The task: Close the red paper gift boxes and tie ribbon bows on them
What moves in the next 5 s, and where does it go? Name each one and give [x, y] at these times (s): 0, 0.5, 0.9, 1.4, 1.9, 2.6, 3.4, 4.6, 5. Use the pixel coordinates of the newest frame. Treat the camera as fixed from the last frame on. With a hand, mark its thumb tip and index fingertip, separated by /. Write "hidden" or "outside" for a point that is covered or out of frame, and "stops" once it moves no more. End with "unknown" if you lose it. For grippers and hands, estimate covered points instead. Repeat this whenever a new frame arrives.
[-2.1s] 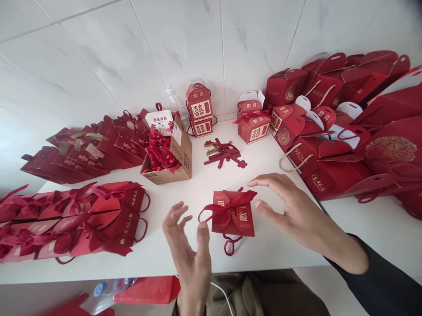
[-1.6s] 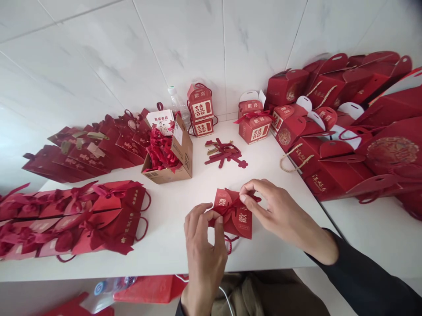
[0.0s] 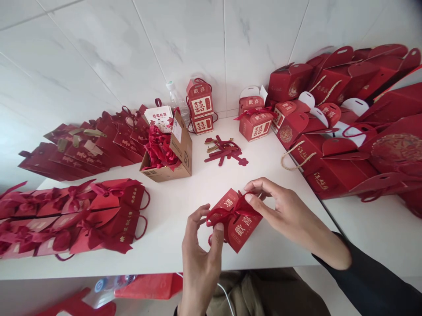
left hand: [217, 220]/[210, 212] [209, 217]/[208, 217] [199, 216]/[199, 222] [212, 216]/[211, 207] [221, 211]/[224, 215] [211, 225]/[212, 228] [221, 221]/[224, 217] [213, 227]/[210, 211] [207, 229]/[206, 243]
right hand: [247, 194]/[246, 196] [250, 195]/[252, 201] [258, 190]/[260, 194] [256, 198]/[260, 185] [257, 206]/[257, 194] [260, 187]/[260, 197] [255, 205]/[254, 191] [261, 208]/[260, 205] [269, 197]/[269, 204]

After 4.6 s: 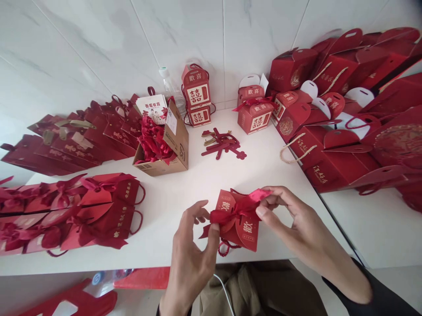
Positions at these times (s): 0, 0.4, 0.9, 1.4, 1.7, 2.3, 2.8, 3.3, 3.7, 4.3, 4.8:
left hand: [209, 222]/[206, 206] [203, 224]/[202, 238] [214, 221]/[221, 220] [208, 223]/[217, 225] [205, 224]/[214, 225] [211, 228]/[211, 234] [201, 225]/[202, 233] [216, 223]/[221, 222] [211, 224]/[215, 225] [215, 232]/[211, 221] [213, 232]/[211, 240]
right hand: [259, 203]/[258, 199] [267, 191]/[267, 198] [256, 206]/[256, 210] [262, 208]/[262, 216] [263, 209]/[263, 219] [257, 187]/[257, 198] [267, 184]/[264, 194] [256, 203]/[255, 207] [259, 204]/[258, 210] [259, 207]/[255, 194] [259, 198]/[258, 203]

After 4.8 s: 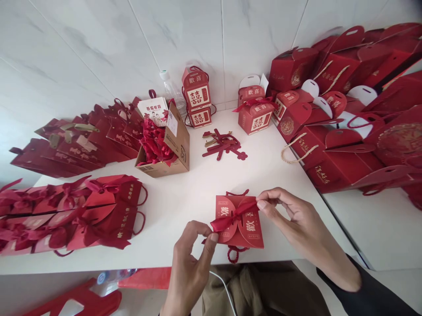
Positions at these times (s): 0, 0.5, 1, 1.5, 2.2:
left hand: [214, 233]/[212, 241] [204, 228]/[205, 239] [222, 226]/[222, 224] [216, 224]/[221, 224] [215, 225]/[221, 225]
right hand: [259, 199]/[259, 204] [267, 190]/[265, 198] [253, 202]/[254, 191] [257, 209]/[257, 197] [259, 212]/[258, 203]

